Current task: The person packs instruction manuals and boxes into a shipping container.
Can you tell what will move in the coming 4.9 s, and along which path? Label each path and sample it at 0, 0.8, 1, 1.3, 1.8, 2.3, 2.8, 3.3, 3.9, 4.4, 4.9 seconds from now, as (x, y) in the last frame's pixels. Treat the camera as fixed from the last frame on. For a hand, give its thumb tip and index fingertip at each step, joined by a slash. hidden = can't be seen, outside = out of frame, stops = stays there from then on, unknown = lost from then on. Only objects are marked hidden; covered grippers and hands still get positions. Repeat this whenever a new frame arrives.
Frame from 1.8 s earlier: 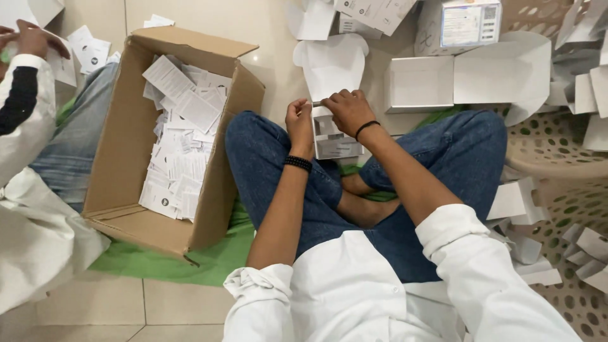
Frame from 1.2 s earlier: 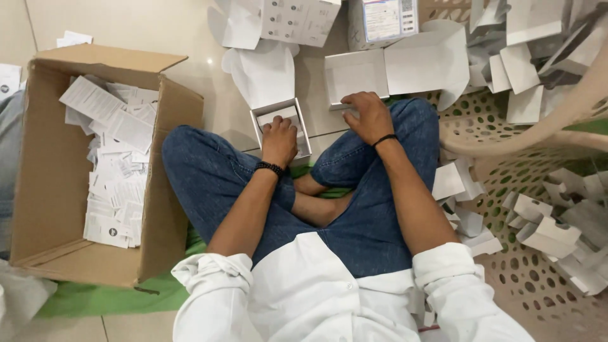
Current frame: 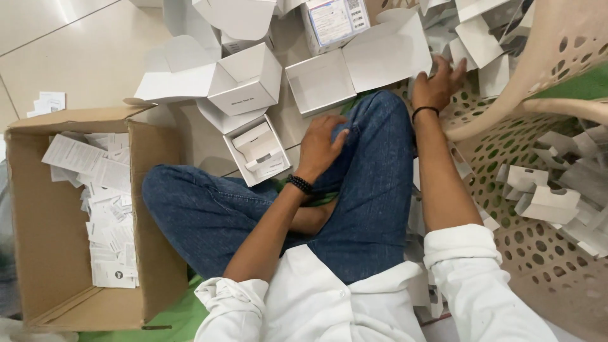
white cardboard insert with holes: (447, 49) (453, 43) (463, 44) (345, 77) (225, 152) (226, 143) (235, 144) (251, 144) (249, 147) (252, 156) (248, 154)
left hand: (346, 131)/(344, 120) (305, 129)/(304, 122) (303, 129)/(302, 121) (277, 131)/(274, 117) (188, 145)/(203, 131) (245, 152)/(213, 117) (236, 149)/(201, 118) (241, 161)/(212, 128) (234, 164)/(219, 138) (237, 170)/(226, 152) (233, 163)/(224, 145)
right hand: (424, 73)/(437, 56) (462, 47)/(469, 40) (446, 65)/(461, 49) (344, 111)/(349, 95) (245, 153)/(238, 146) (241, 144)/(235, 137) (243, 146)/(241, 126) (265, 130)/(269, 107) (263, 138)/(265, 112) (262, 150)/(265, 122) (261, 162)/(259, 122)

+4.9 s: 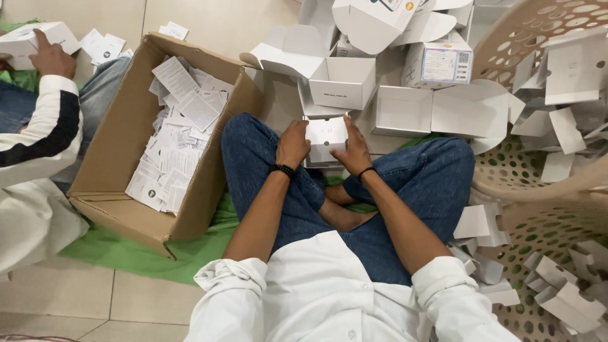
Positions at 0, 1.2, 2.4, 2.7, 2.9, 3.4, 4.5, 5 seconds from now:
white product box with QR code lid: (325, 157) (325, 139) (331, 144) (329, 147) (325, 150) (331, 140) (335, 128) (329, 130)
open white box with printed side: (342, 83) (342, 83) (364, 19) outside outside stops
left hand: (308, 141)/(307, 123) (322, 149)/(330, 123) (323, 120)/(304, 107) (322, 121)/(302, 108) (319, 122)/(301, 111) (306, 110)/(301, 109) (311, 116)/(311, 97) (290, 99)/(299, 101)
right hand: (331, 152)/(347, 116) (341, 159)/(345, 130) (388, 40)/(402, 26) outside (414, 48)/(432, 20) (348, 104)/(353, 88) (351, 122)/(365, 97) (348, 138)/(355, 125)

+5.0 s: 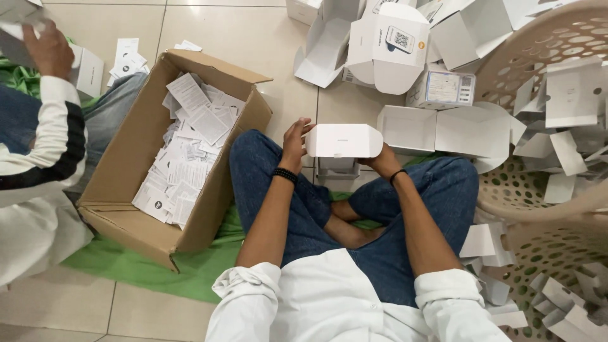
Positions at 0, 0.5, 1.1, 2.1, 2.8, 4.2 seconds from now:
white product box with QR code lid: (339, 152) (339, 155) (343, 145) (348, 139) (348, 147) (342, 137)
left hand: (302, 120)/(311, 122) (313, 123)/(319, 123) (334, 159)/(334, 144) (339, 136)/(328, 129) (333, 129)/(330, 137) (328, 135)/(322, 122)
right hand: (357, 159)/(364, 146) (365, 159)/(368, 150) (355, 156)/(355, 149) (366, 140)/(377, 126) (371, 132)/(368, 129) (366, 129)/(362, 125)

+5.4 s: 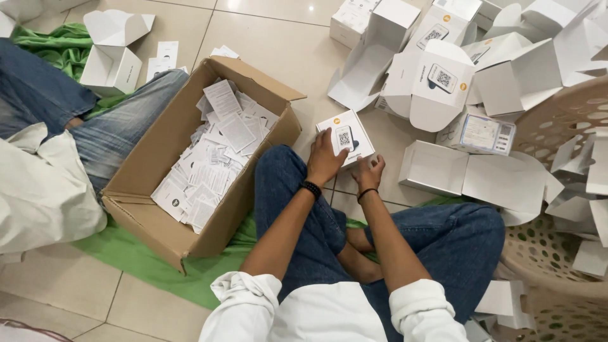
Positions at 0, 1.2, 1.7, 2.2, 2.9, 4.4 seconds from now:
open white box with rounded flaps: (378, 48) (378, 48) (378, 48) (378, 48) (397, 27) (372, 163)
left hand: (346, 151)/(326, 127) (290, 120)/(291, 102) (317, 123)/(310, 105) (391, 134)/(382, 115) (358, 69)/(364, 68) (351, 171)/(345, 154)
right hand: (359, 156)/(377, 153) (310, 96)/(310, 92) (386, 176)/(385, 170) (408, 175)/(410, 169) (406, 173)/(407, 166) (365, 198)/(361, 184)

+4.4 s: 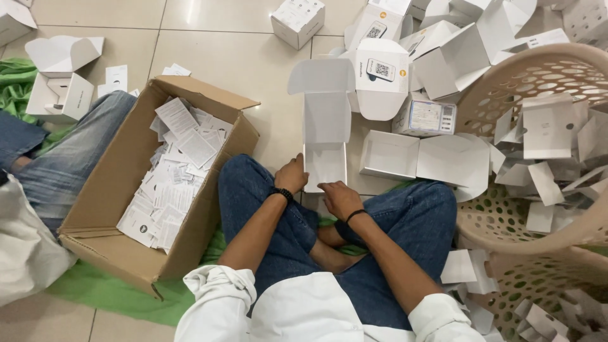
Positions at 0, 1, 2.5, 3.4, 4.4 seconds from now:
white Jio instruction manuals: hidden hidden (198, 146) (203, 155) (315, 163)
left hand: (307, 175)/(299, 159) (205, 174)/(183, 149) (198, 151)/(179, 143) (176, 179)/(167, 174) (308, 170)/(302, 155)
right hand: (324, 199)/(317, 185) (208, 154)/(201, 146) (208, 154)/(207, 148) (209, 160)/(207, 153) (317, 165)/(318, 158)

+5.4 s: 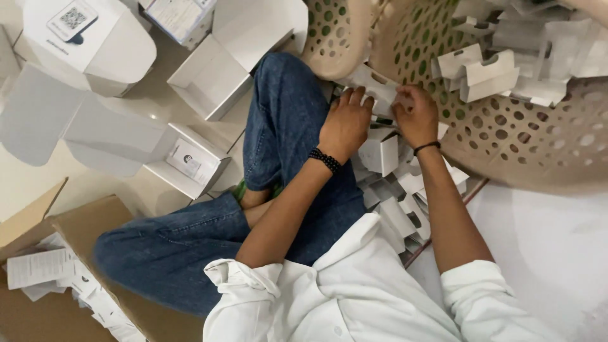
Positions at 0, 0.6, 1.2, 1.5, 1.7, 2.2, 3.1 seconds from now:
folded white cardboard insert: (378, 90) (399, 81) (147, 182) (153, 164) (147, 171) (149, 174) (152, 176)
left hand: (361, 122)/(371, 100) (351, 92)/(351, 83) (157, 150)/(168, 140) (170, 166)/(158, 150) (181, 163)/(166, 145) (161, 163)/(151, 155) (234, 111)/(233, 107)
right hand: (397, 101)/(400, 91) (418, 81)/(418, 71) (196, 163)/(176, 163) (191, 171)/(179, 174) (189, 179)/(179, 184) (209, 168)/(188, 167) outside

